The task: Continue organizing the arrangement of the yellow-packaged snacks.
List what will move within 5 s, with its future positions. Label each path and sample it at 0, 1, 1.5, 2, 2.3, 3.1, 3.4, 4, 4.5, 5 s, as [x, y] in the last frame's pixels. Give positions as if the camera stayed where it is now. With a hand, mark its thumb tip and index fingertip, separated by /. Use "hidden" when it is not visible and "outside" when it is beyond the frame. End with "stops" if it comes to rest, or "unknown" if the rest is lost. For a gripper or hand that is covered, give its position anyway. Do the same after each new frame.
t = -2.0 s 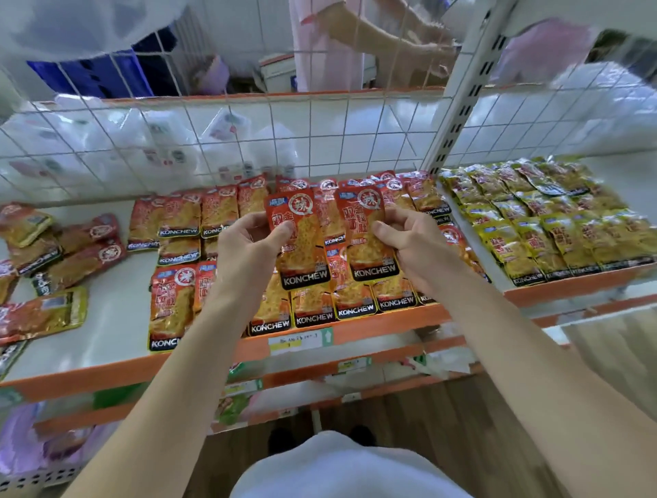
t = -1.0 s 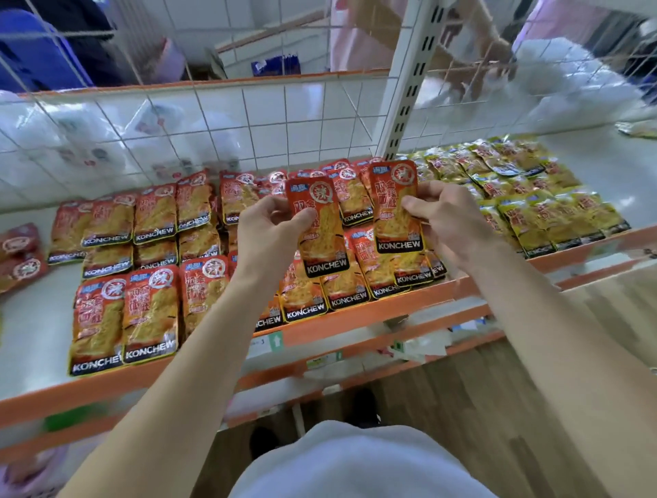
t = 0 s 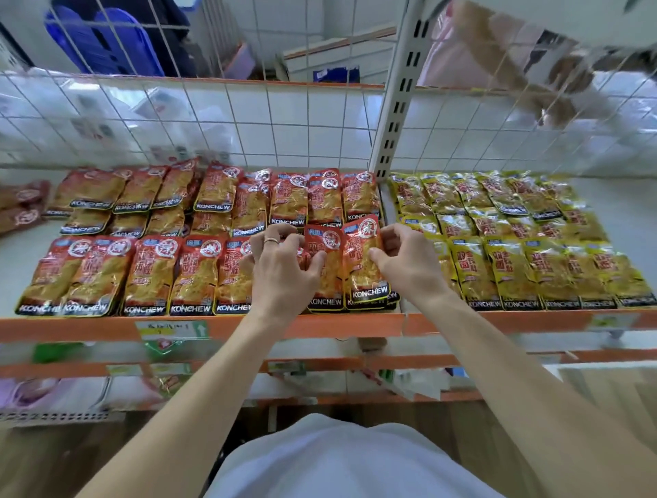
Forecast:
left hand: [322, 249]/[302, 242] [332, 281]/[315, 254] [334, 284]/[318, 252] [337, 291]/[329, 253] [336, 292]/[330, 255] [325, 274]/[309, 237] [263, 260]/[244, 229] [15, 285]/[7, 244] outside outside
right hand: [369, 246]/[373, 238] [349, 283]/[353, 246] [353, 280]/[353, 248] [349, 284]/[351, 249] [347, 286]/[350, 256] [341, 269]/[343, 233] [291, 258]/[291, 217] [54, 283]/[69, 230] outside outside

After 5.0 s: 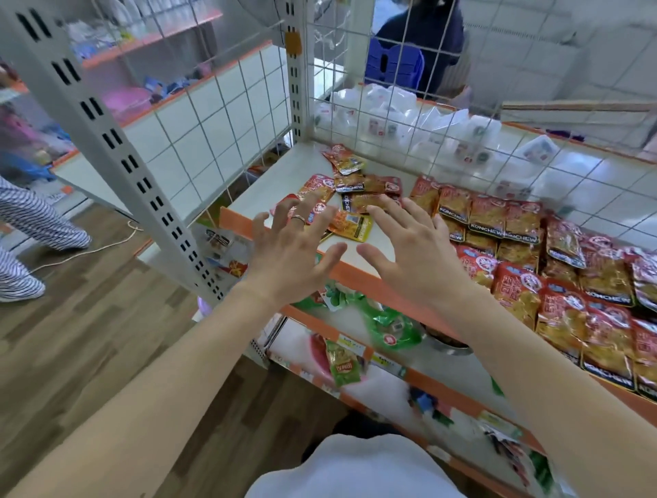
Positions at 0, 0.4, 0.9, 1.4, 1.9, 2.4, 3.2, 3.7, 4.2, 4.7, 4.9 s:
red KONCHEW snack packet: [349, 182] [349, 182] [349, 182] [348, 180] [347, 178] [338, 145] [336, 163] [393, 210] [415, 278] [386, 251] [386, 230]
red KONCHEW snack packet: [381, 185] [381, 185] [381, 185] [373, 185] [377, 182] [377, 154] [377, 181] [452, 236] [489, 306] [446, 280] [436, 257]
left hand: [342, 242]/[332, 205] [350, 213]/[349, 184] [333, 198]/[335, 185] [352, 168]/[324, 165] [348, 177]/[329, 158] [337, 151]/[340, 144] [340, 157]/[344, 155] [397, 207]/[400, 200] [419, 270]/[424, 271] [390, 241]/[386, 239] [393, 222]/[386, 219]
right hand: [360, 241]/[369, 201] [375, 218]/[382, 185] [363, 199]/[371, 180] [373, 187]/[380, 172] [368, 189]/[396, 182] [373, 155]/[379, 144] [378, 176]/[380, 172] [459, 228]/[460, 222] [499, 294]/[516, 285] [455, 274]/[466, 267] [438, 243]/[457, 240]

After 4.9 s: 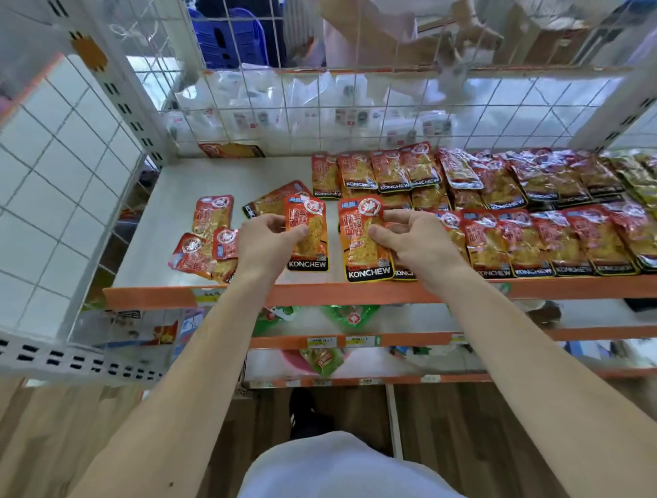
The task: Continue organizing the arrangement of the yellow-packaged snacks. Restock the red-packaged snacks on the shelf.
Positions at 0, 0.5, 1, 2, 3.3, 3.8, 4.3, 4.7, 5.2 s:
red KONCHEW snack packet: [306, 234] [323, 210] [324, 213] [325, 200] stops
red KONCHEW snack packet: [364, 239] [359, 220] [357, 220] [324, 242] stops
red KONCHEW snack packet: [231, 150] [231, 150] [231, 150] [231, 150] [231, 150] [218, 151] [274, 166] [385, 198] [534, 275]
red KONCHEW snack packet: [211, 216] [211, 216] [211, 216] [211, 216] [211, 216] [210, 209] [208, 166] [297, 202] [439, 261]
left hand: [309, 222]/[300, 222] [323, 201]/[315, 200] [326, 201]/[304, 214] [319, 242]/[309, 222] [211, 197]/[181, 191] [216, 206]/[196, 208] [217, 164]/[194, 159] [299, 193]/[283, 187] [434, 251]/[428, 237]
right hand: [361, 228]/[375, 213] [362, 209]/[369, 199] [358, 209]/[369, 196] [333, 225]/[338, 214] [239, 159]/[230, 141] [240, 154]/[232, 146] [282, 168]/[285, 148] [392, 200]/[389, 189] [544, 271]/[555, 257]

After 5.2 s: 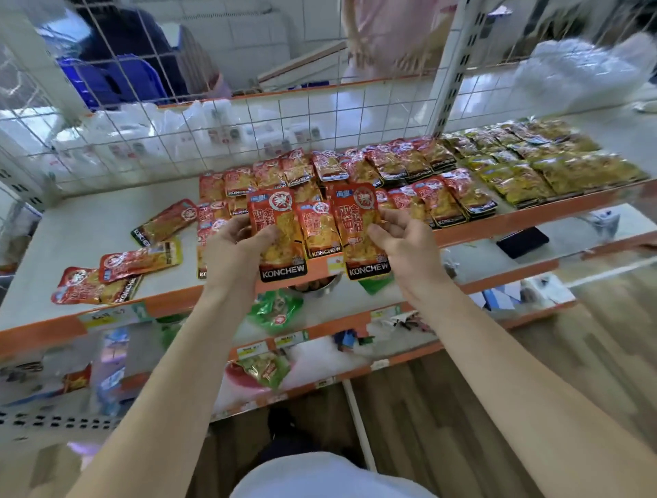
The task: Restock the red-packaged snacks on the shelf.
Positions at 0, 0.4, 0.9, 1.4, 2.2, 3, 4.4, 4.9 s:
red KONCHEW snack packet: [360, 231] [393, 232] [402, 201] [432, 186] [440, 187] [435, 203] stops
red KONCHEW snack packet: [277, 234] [331, 231] [347, 196] [356, 186] [408, 193] [411, 207] stops
left hand: [278, 228]/[270, 218] [331, 214]/[323, 217] [345, 180]/[339, 181] [356, 171]/[350, 167] [409, 184]/[397, 181] [420, 219]/[403, 200] [422, 220]/[408, 199] [421, 207]/[401, 189]
right hand: [367, 227]/[370, 213] [402, 225]/[404, 216] [406, 193]/[411, 185] [435, 180]/[441, 171] [448, 174]/[450, 166] [439, 206]/[436, 180] [439, 211]/[429, 184] [442, 194]/[427, 176]

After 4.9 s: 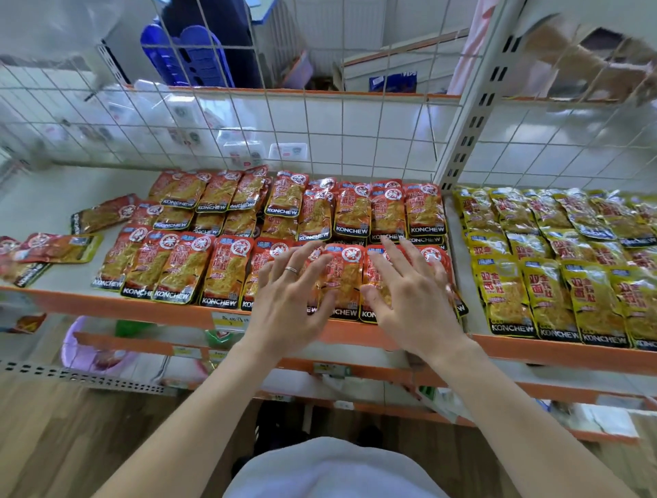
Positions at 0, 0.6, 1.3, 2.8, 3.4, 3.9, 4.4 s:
red snack packet with yellow end: [60, 249] [60, 249] [60, 249] [59, 250] [99, 197] [97, 207] [86, 241]
red KONCHEW snack packet: [105, 214] [105, 214] [105, 214] [105, 214] [109, 216] [35, 202] [4, 223]
left hand: [335, 290]/[329, 257] [192, 287]/[182, 245] outside [20, 241]/[29, 231] [95, 208]/[98, 192] [33, 196]/[30, 189] [1, 216]/outside
right hand: [364, 285]/[369, 250] [208, 282]/[213, 232] outside [28, 262]/[48, 233] [76, 198]/[84, 187] [83, 202]/[64, 195] [71, 229]/[56, 223]

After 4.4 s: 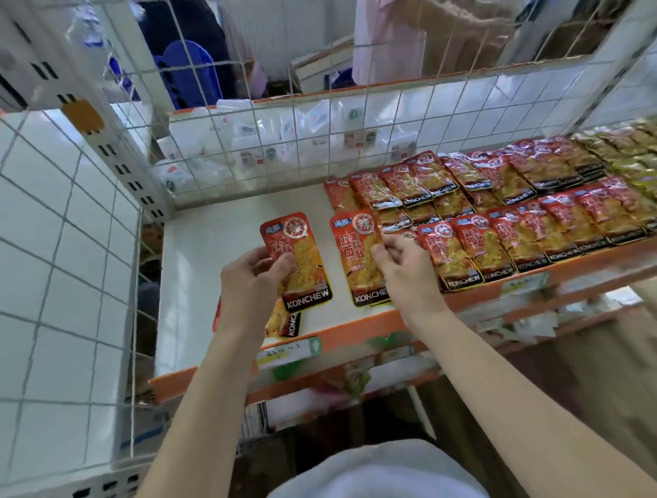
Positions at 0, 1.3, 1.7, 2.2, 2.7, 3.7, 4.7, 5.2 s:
red snack packet with yellow end: [362, 258] outside outside [611, 253] [619, 229] [611, 139] [575, 157] [582, 154]
red KONCHEW snack packet: [296, 262] [592, 390] [584, 359] [542, 253] [539, 231] [572, 146] [558, 162] [562, 160]
left hand: [292, 254]/[292, 247] [589, 372]/[580, 363] [586, 342]/[566, 333] [530, 241]/[539, 246] [539, 214]/[505, 200] [573, 143]/[556, 121] [558, 161]/[540, 148] [573, 171]/[546, 148]
right hand: [372, 244]/[367, 241] outside outside [626, 246]/[622, 237] [631, 224]/[634, 216] [624, 127]/[616, 123] [587, 146]/[583, 140] [582, 166]/[572, 141]

